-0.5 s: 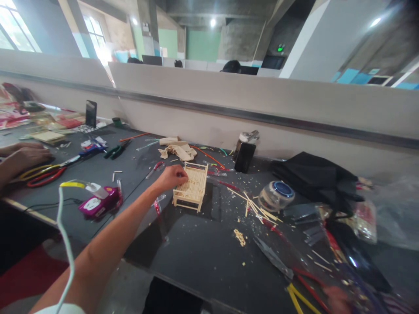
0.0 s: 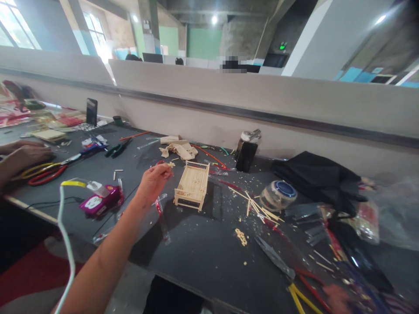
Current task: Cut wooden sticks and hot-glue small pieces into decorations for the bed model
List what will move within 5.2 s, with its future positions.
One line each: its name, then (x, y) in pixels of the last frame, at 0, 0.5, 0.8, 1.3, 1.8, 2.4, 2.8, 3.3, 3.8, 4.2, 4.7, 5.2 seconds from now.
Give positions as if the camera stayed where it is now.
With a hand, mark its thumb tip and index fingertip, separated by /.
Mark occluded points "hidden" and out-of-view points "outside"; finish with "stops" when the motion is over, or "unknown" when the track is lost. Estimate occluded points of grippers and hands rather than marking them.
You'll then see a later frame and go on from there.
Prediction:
blue hot glue gun: hidden (261, 285) (221, 265) stops
small wooden flower decoration: (172, 165) (154, 175) (159, 168) (176, 194) (205, 208) (203, 209) stops
left hand: (172, 165)/(171, 173) (152, 175)/(154, 179) (157, 171)/(158, 174) (173, 191)/(175, 194) (200, 207)/(201, 210) (176, 199)/(175, 195) (179, 198)/(180, 191) (176, 203)/(178, 196) (186, 182)/(180, 175) (191, 184)/(187, 172) (189, 180)/(186, 177) (185, 181)/(189, 179)

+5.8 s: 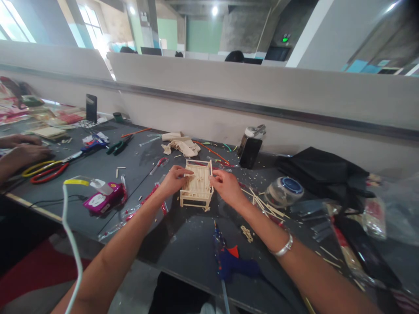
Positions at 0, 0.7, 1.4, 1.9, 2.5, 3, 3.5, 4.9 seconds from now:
left hand: (188, 178)/(193, 176) (188, 178)/(192, 179) (192, 177)/(192, 178) (168, 167)/(167, 172) (208, 200)/(203, 223) (208, 247)/(207, 261) (206, 206)/(204, 208) (206, 211)/(207, 212)
right hand: (210, 178)/(209, 181) (210, 178)/(209, 182) (211, 178)/(208, 179) (217, 176)/(216, 173) (213, 234)/(211, 202) outside (289, 303)/(270, 294) (291, 270)/(288, 294)

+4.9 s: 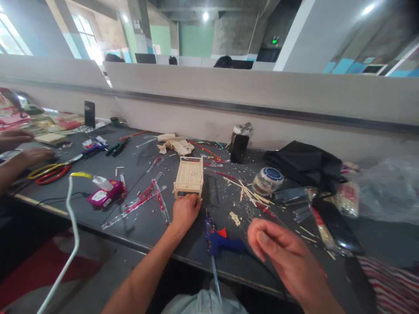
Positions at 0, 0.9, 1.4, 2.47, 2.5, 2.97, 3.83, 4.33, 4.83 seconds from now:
small wooden flower decoration: (200, 200) (219, 218) (222, 219) (242, 253) (252, 264) (201, 213) (194, 200) stops
left hand: (198, 201)/(199, 203) (216, 218)/(217, 222) (220, 220)/(217, 229) (238, 251)/(233, 253) (249, 263)/(244, 263) (199, 215)/(196, 219) (191, 198)/(194, 199) (188, 198)/(190, 198) (217, 266)/(211, 289)
right hand: (255, 229)/(254, 249) (218, 231)/(216, 210) (281, 225)/(287, 256) (298, 268)/(294, 246) (298, 268)/(294, 246) (302, 264)/(302, 275) (313, 255)/(307, 260) unknown

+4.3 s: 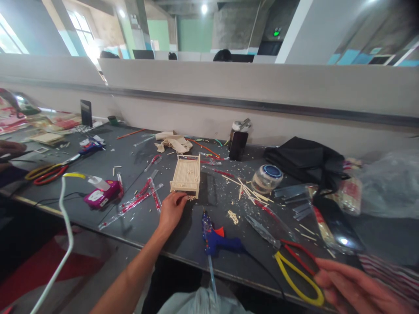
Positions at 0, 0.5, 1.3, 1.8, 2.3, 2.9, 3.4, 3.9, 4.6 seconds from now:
blue hot glue gun: (214, 240) (214, 240) (214, 240) (212, 235) (210, 222) stops
tiny cut wooden piece: hidden hidden hidden hidden hidden (241, 236) (235, 246) hidden hidden
left hand: (185, 197)/(188, 197) (213, 268)/(206, 290) (199, 212)/(194, 227) (196, 218)/(202, 213) (207, 233)/(211, 232) (243, 237)/(242, 238) (237, 243)/(237, 252) (228, 257)/(227, 264) (221, 242)/(222, 248)

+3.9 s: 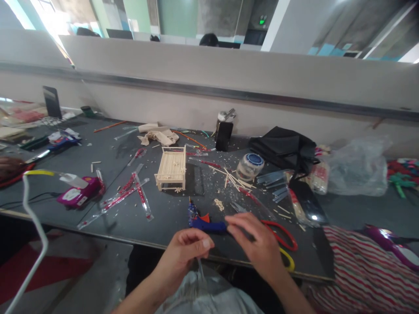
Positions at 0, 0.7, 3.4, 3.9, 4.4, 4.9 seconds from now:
blue hot glue gun: (201, 224) (201, 224) hidden hidden (289, 230) (257, 219)
tiny cut wooden piece: hidden hidden (195, 230) (196, 227) (199, 213) (216, 197)
left hand: (211, 241)/(211, 247) (205, 229)/(207, 234) (193, 231)/(200, 232) (193, 230)/(200, 229) (197, 213)/(202, 215) (215, 194)/(216, 197)
right hand: (230, 226)/(224, 221) (228, 207)/(225, 207) unknown

